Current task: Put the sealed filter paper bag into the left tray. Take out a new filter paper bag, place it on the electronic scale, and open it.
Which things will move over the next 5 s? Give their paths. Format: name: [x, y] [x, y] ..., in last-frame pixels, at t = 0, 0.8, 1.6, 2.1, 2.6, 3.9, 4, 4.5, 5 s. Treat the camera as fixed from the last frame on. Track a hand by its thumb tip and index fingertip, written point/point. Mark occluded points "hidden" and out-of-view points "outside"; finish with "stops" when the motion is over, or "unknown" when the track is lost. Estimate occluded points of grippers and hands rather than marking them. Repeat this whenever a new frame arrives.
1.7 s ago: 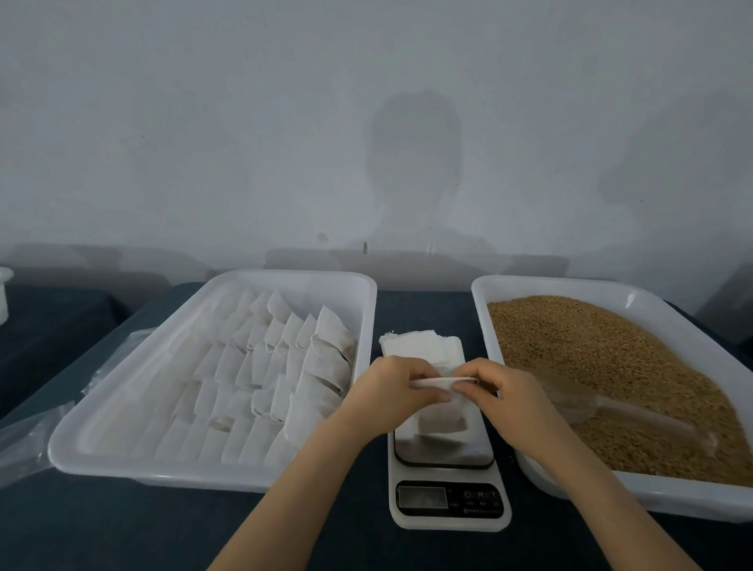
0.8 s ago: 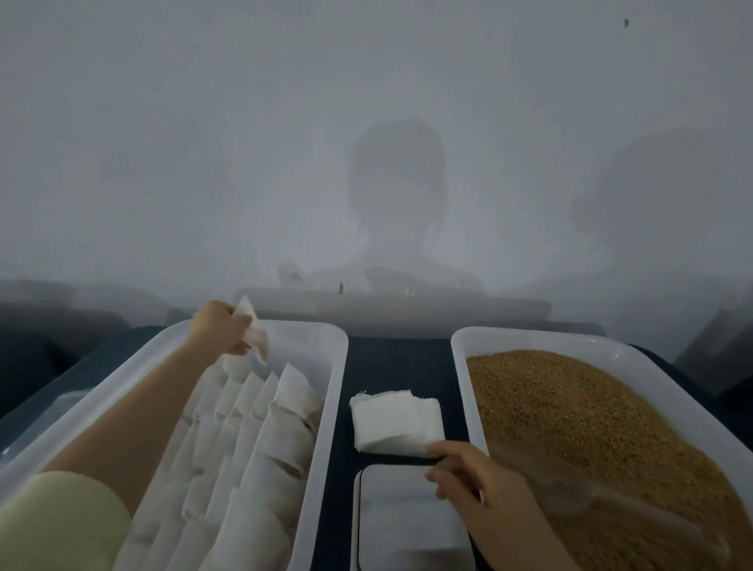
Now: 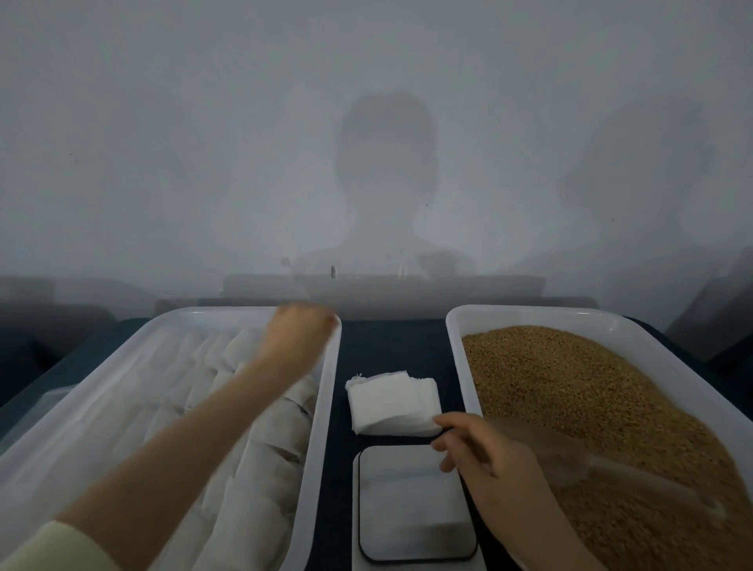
white filter paper bag: hidden [400, 383] [404, 451] [409, 458] [415, 463] [419, 453] [421, 450] [418, 464] [411, 465]
left hand: [334, 328]/[330, 330] [374, 375]/[373, 378] [383, 405]/[365, 398] [426, 460]/[428, 477] [422, 460]/[428, 478] [369, 403]/[377, 418] [379, 407]/[377, 408] [439, 496]/[434, 400] [430, 482]/[425, 430]
right hand: [447, 437]/[432, 424] [461, 435]/[441, 428] [431, 455]/[426, 459] [420, 474]/[421, 477] [425, 466]/[428, 476] [437, 452]/[428, 462] [438, 453]/[436, 463] [427, 462]/[420, 473] [423, 471]/[417, 471]

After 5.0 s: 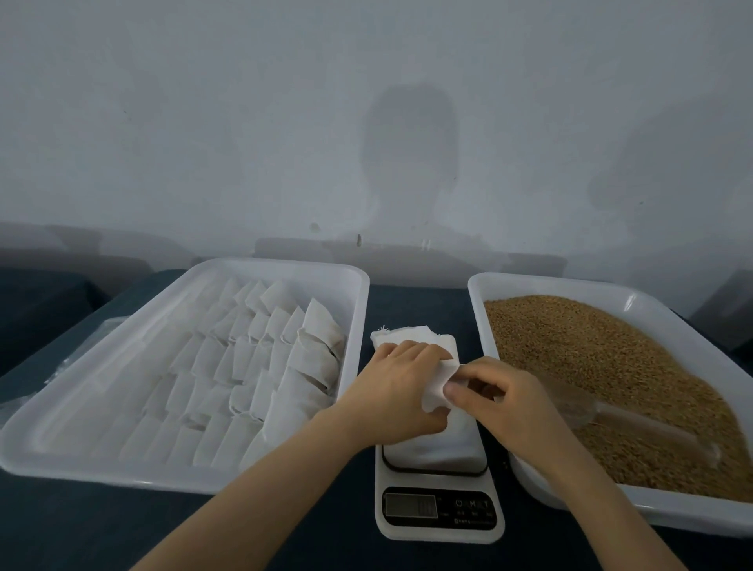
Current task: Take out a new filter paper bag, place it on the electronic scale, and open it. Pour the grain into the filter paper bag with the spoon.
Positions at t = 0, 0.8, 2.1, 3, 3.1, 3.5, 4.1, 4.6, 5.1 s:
white filter paper bag: [435, 386] [435, 381] [435, 389] [436, 404] [436, 404] [438, 402] [438, 402] [437, 400] [433, 396]
clear plastic scoop: [598, 412] [591, 406] [595, 350] [557, 391] [550, 394] [538, 390] [529, 372] [514, 358] [483, 352]
left hand: [450, 405]/[449, 362] [448, 404]/[444, 355] [451, 409]/[450, 361] [450, 416]/[446, 349] [450, 416]/[446, 348] [462, 429]/[453, 357] [467, 417]/[454, 362] [470, 413]/[453, 362] [460, 404]/[440, 352]
right hand: [447, 388]/[442, 386] [610, 419]/[613, 413] [606, 359]/[602, 349] [603, 411]/[573, 365] [592, 411]/[563, 369] [570, 397]/[549, 379] [560, 362]/[536, 370] [538, 330]/[555, 343] [505, 316]/[505, 332]

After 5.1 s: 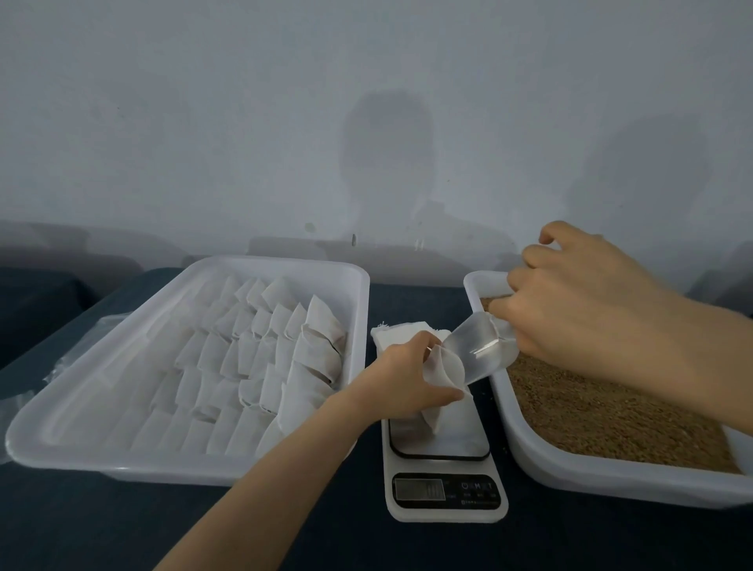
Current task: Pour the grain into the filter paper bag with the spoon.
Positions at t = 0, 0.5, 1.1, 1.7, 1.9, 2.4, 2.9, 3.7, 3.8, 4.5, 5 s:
clear plastic scoop: [491, 340] [498, 342] [548, 331] [609, 404] [598, 408] [600, 411] [629, 403] [625, 382] [605, 366] [514, 346] [505, 340]
left hand: [465, 393]/[443, 345] [436, 359]/[443, 356] [416, 351]/[431, 357] [416, 349]/[434, 356] [416, 350]/[433, 357] [416, 350]/[433, 356] [416, 348]/[431, 354] [418, 348]/[434, 356] [419, 348]/[433, 355] [421, 347]/[435, 353] [416, 344]/[429, 352]
right hand: [512, 306]/[511, 321] [531, 312]/[518, 317] [602, 317]/[589, 306] [658, 414]/[620, 391] [627, 402]/[600, 384] [628, 405]/[601, 388] [676, 410]/[646, 389] [684, 388]/[648, 364] [654, 369]/[624, 345] [558, 335]/[526, 318] [592, 344]/[542, 315]

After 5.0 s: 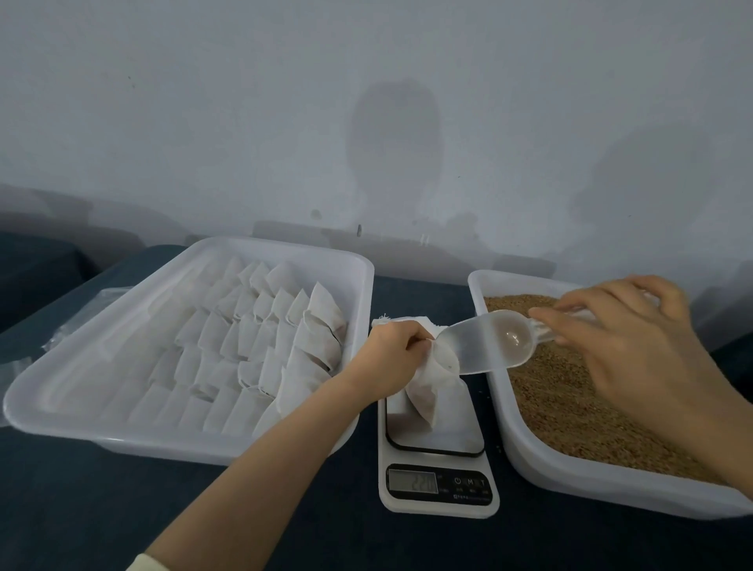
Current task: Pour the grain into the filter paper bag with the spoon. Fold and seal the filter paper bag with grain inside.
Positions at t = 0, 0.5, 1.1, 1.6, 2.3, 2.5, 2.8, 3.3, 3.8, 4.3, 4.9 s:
white filter paper bag: [429, 385] [436, 381] [451, 373] [444, 359] [440, 373] [441, 374] [440, 373] [438, 373] [438, 374] [443, 387] [446, 375]
clear plastic scoop: [511, 338] [590, 353] [595, 400] stops
left hand: [418, 336]/[431, 345] [422, 343]/[429, 349] [435, 339]/[434, 343] [417, 329]/[417, 334] [420, 340]/[421, 348] [420, 330]/[411, 351] [417, 324]/[405, 349] [417, 325]/[406, 349] [423, 324]/[413, 349] [452, 379]/[446, 372] [438, 361]/[441, 358]
right hand: [596, 349]/[549, 317] [625, 373]/[615, 362] [486, 364]/[481, 326] [460, 339]/[458, 338] [461, 354]/[457, 352] [465, 350]/[457, 350] [467, 349]/[459, 348] [467, 350]/[460, 350] [464, 354]/[458, 353] [459, 360]/[454, 359] [463, 358]/[461, 363]

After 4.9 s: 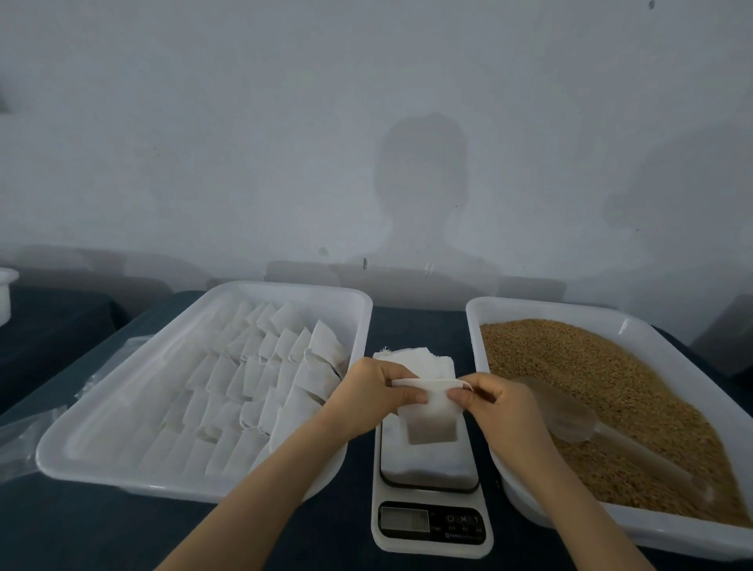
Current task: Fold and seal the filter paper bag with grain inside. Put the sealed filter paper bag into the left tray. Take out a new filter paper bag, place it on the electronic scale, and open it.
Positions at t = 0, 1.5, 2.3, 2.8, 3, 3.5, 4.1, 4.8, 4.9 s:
white filter paper bag: [429, 411] [300, 317] stops
white filter paper bag: hidden [417, 349] [428, 360] [437, 330] [437, 345] [431, 355] [437, 374] [426, 358] [436, 362]
left hand: [425, 396]/[426, 393] [308, 292]/[296, 274] [394, 363]/[393, 366] [405, 335]/[407, 335] [422, 369]/[427, 368] [432, 384]/[401, 351] [449, 396]/[450, 406] [446, 391]/[439, 397] [452, 391]/[448, 389]
right hand: [448, 392]/[447, 398] [473, 365]/[453, 367] [485, 366]/[467, 369] [481, 368]/[470, 365] [462, 372]/[454, 373] [457, 382]/[455, 392] [447, 388]/[446, 404] [450, 393]/[443, 404] [454, 390]/[456, 409]

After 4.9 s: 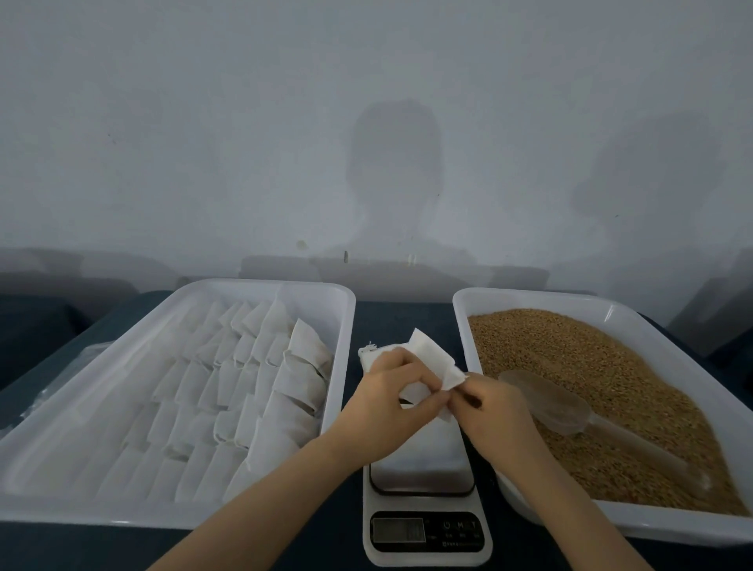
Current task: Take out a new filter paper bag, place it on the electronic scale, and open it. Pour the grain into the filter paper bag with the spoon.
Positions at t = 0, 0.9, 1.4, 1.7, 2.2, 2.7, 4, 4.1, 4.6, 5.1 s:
white filter paper bag: [429, 364] [440, 391] [435, 400] [433, 405] [426, 397] [421, 416] [422, 411] [424, 413] [423, 419] [423, 421]
clear plastic scoop: [592, 420] [592, 420] [592, 420] [592, 420] [592, 420] [585, 411] [611, 397] [612, 401] [606, 404] [533, 403]
left hand: [444, 391]/[441, 389] [460, 434]/[454, 352] [433, 420]/[439, 365] [447, 428]/[441, 363] [452, 422]/[437, 367] [450, 437]/[439, 381] [448, 428]/[439, 376] [448, 431]/[441, 379] [449, 431]/[444, 392] [452, 435]/[448, 398]
right hand: [446, 388]/[449, 410] [445, 393]/[449, 414] [435, 393]/[432, 398] [435, 397]/[427, 391] [513, 367]/[504, 355] [602, 418]/[606, 416] [632, 414]/[622, 390] [633, 417]/[622, 394] [639, 426]/[619, 397] [564, 408]/[538, 387]

